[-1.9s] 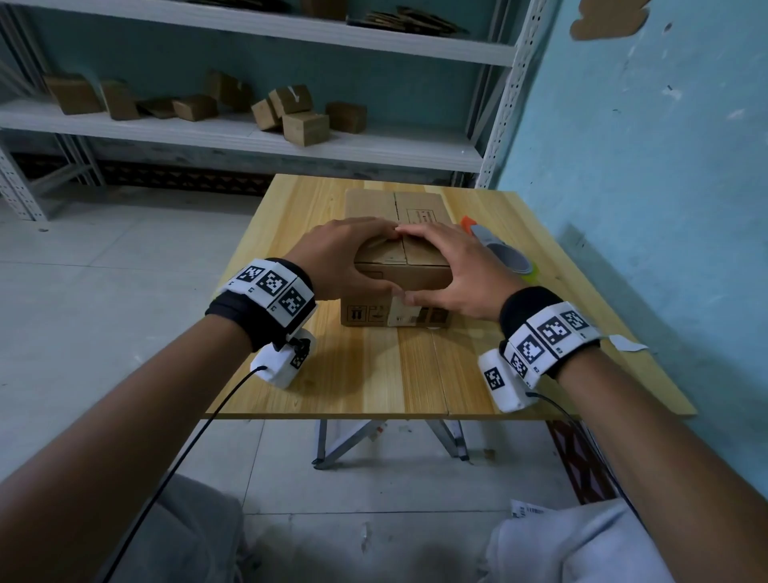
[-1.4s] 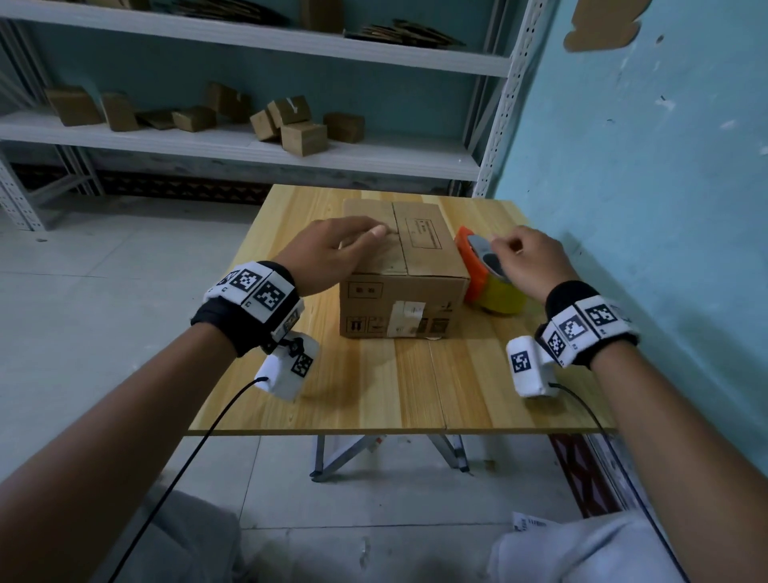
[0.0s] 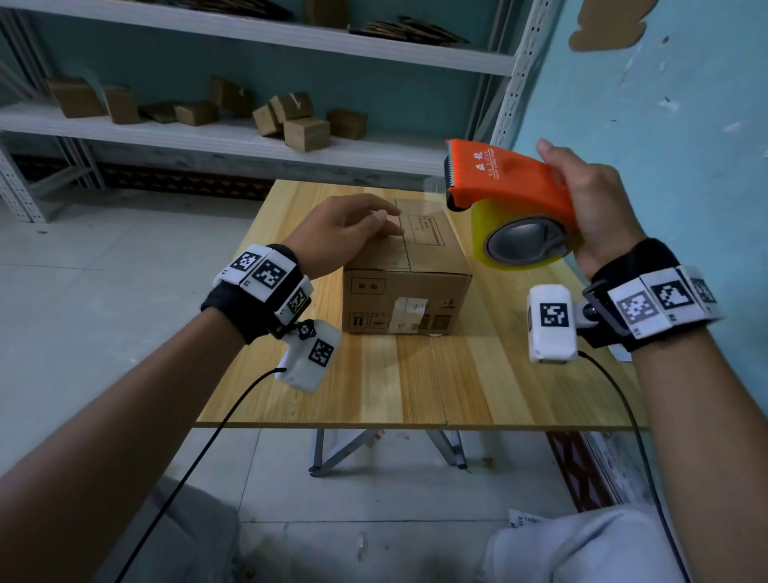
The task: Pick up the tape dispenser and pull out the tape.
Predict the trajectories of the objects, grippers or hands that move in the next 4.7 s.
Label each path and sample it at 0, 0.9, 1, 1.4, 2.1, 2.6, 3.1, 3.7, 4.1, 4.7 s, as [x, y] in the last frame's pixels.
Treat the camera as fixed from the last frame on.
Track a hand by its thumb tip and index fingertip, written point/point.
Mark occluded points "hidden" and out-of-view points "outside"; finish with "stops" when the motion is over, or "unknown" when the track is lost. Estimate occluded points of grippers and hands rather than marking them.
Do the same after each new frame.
orange tape dispenser with tape roll: [514, 204] [450, 217] [446, 216] [443, 221] [435, 228] [427, 223] [434, 231] [451, 234] [458, 241] [453, 242]
left hand: [384, 209]/[400, 211] [374, 171]/[382, 227] [370, 173]/[375, 228] [375, 173]/[366, 228] [356, 192]/[339, 235] [356, 177]/[357, 232] [353, 193]/[343, 235] [352, 195]/[330, 241] [350, 211]/[334, 261] [342, 211]/[326, 260]
right hand: [538, 140]/[543, 182] [469, 145]/[482, 196] [467, 144]/[475, 203] [452, 147]/[461, 206] [437, 158]/[470, 213] [436, 153]/[451, 205] [440, 160]/[472, 215] [451, 166]/[492, 218] [444, 174]/[459, 215] [442, 173]/[456, 205]

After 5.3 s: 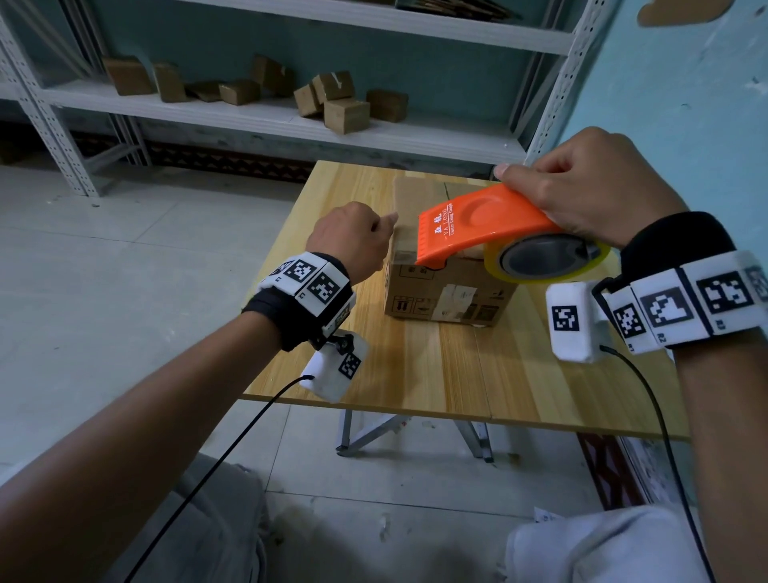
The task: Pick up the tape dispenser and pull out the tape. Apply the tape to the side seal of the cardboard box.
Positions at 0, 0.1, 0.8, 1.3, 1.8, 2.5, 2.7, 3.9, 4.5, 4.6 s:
left hand: [394, 208]/[377, 253] [394, 211]/[379, 257] [397, 213]/[382, 266] [399, 205]/[388, 258] [412, 219]/[408, 199] [414, 222]/[409, 200] [414, 229]/[409, 204] [402, 227]/[408, 207] [405, 217]/[411, 213] [411, 217]/[412, 210]

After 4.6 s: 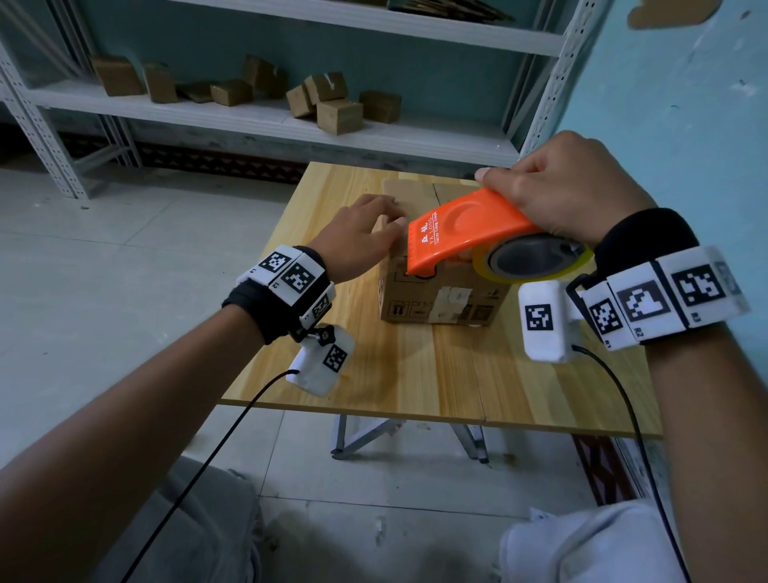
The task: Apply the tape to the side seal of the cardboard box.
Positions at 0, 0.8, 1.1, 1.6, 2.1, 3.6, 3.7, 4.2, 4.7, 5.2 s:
orange tape dispenser with tape roll: [498, 233] [504, 236] [507, 236] [513, 236] [518, 234] [525, 251] [522, 251] [527, 251] [535, 253] [571, 249]
printed brown cardboard box: [444, 256] [447, 255] [447, 256] [449, 255] [450, 255] [456, 270] stops
left hand: [403, 219]/[404, 212] [399, 234]/[416, 201] [417, 263]/[430, 215] [411, 276]/[413, 246] [413, 268]/[411, 251] [443, 253]/[447, 213] [436, 261]/[452, 218] [430, 269]/[454, 238] [428, 277]/[430, 260] [444, 236]/[457, 213]
right hand: [475, 162]/[498, 202] [459, 178]/[504, 214] [462, 180]/[508, 218] [466, 181]/[521, 218] [474, 180]/[517, 216] [480, 192]/[528, 231] [477, 193]/[522, 231] [481, 196]/[525, 236] [492, 198]/[537, 235] [534, 189]/[565, 232]

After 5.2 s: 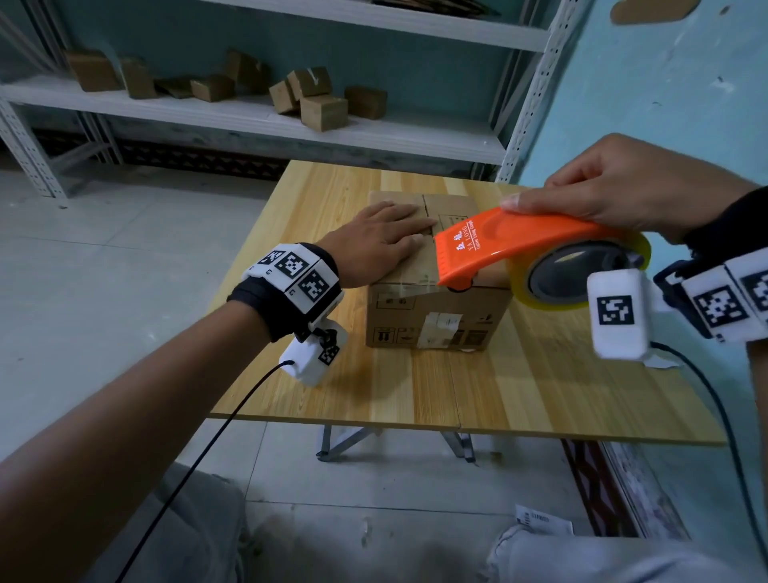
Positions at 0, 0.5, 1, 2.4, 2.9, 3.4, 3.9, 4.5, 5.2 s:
orange tape dispenser with tape roll: [541, 255] [539, 267] stops
left hand: [418, 239]/[433, 215] [421, 237]/[435, 225] [424, 240]/[436, 228] [422, 267]/[434, 228] [420, 268]/[434, 228] [411, 256]/[428, 228] [417, 268]/[431, 227] [424, 233]/[432, 232] [432, 267]/[435, 237]
right hand: [501, 194]/[537, 236] [500, 204]/[531, 242] [499, 209]/[530, 244] [487, 219]/[522, 247] [487, 218]/[524, 248] [484, 217]/[523, 249] [486, 218]/[523, 249] [487, 217]/[526, 250] [481, 220]/[529, 251]

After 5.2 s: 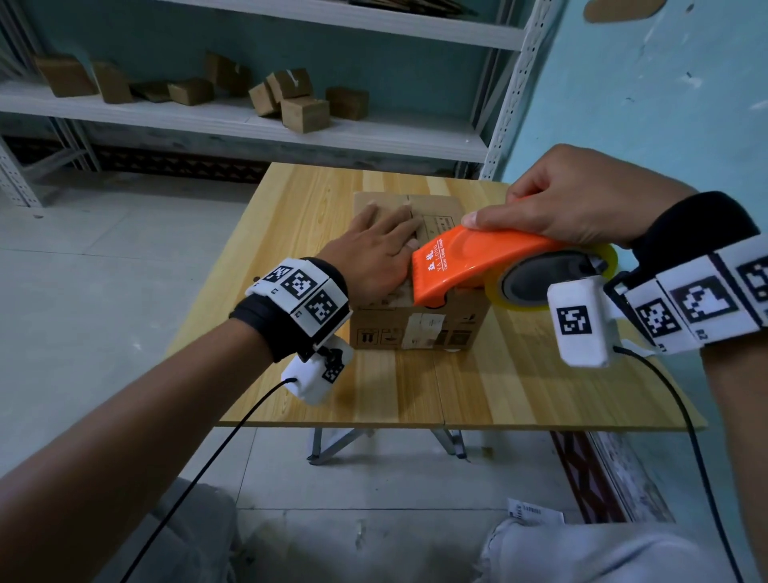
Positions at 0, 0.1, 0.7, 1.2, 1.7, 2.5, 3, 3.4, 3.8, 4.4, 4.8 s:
orange tape dispenser with tape roll: [512, 264] [512, 265] [454, 258] [455, 255] [455, 254] [455, 252] [459, 252] [472, 253] [480, 255] [494, 259] [496, 257]
printed brown cardboard box: [415, 272] [414, 272] [371, 266] stops
left hand: [412, 265]/[415, 235] [413, 265]/[417, 235] [371, 270]/[392, 223] [370, 266]/[392, 224] [372, 269]/[390, 224] [372, 264]/[391, 222] [370, 263]/[389, 222] [370, 255]/[388, 220] [372, 244]/[387, 216] [369, 240]/[385, 215] [370, 247]/[386, 214]
right hand: [456, 216]/[505, 246] [455, 214]/[507, 247] [391, 216]/[454, 238] [393, 217]/[455, 240] [391, 230]/[452, 243] [386, 233]/[449, 242] [394, 231]/[457, 246] [411, 230]/[469, 248] [423, 226]/[473, 248] [442, 229]/[481, 252] [444, 227]/[479, 251]

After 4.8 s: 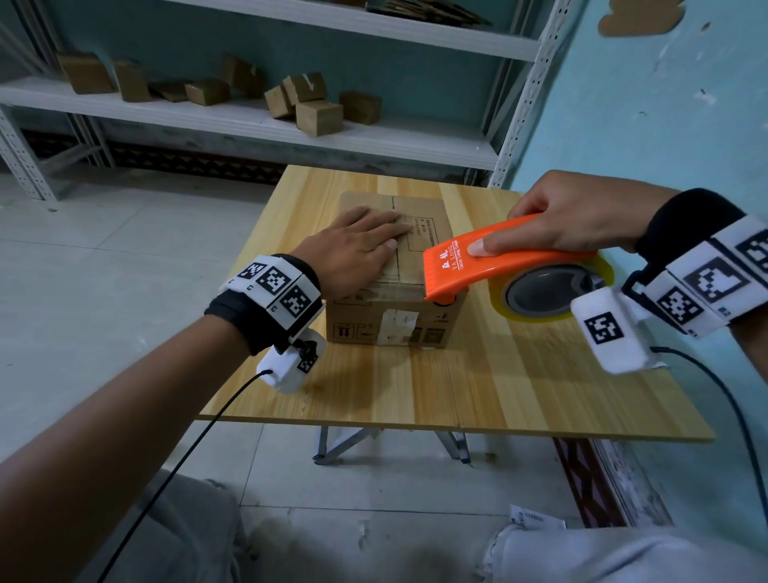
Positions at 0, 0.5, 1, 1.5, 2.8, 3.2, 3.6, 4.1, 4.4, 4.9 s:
left hand: [389, 252]/[405, 221] [388, 267]/[407, 227] [412, 244]/[415, 219] [418, 259]/[415, 224] [391, 299]/[433, 263] [420, 292]/[432, 251] [413, 298]/[415, 267] [419, 294]/[443, 249] [413, 300]/[445, 250] [419, 297]/[445, 246]

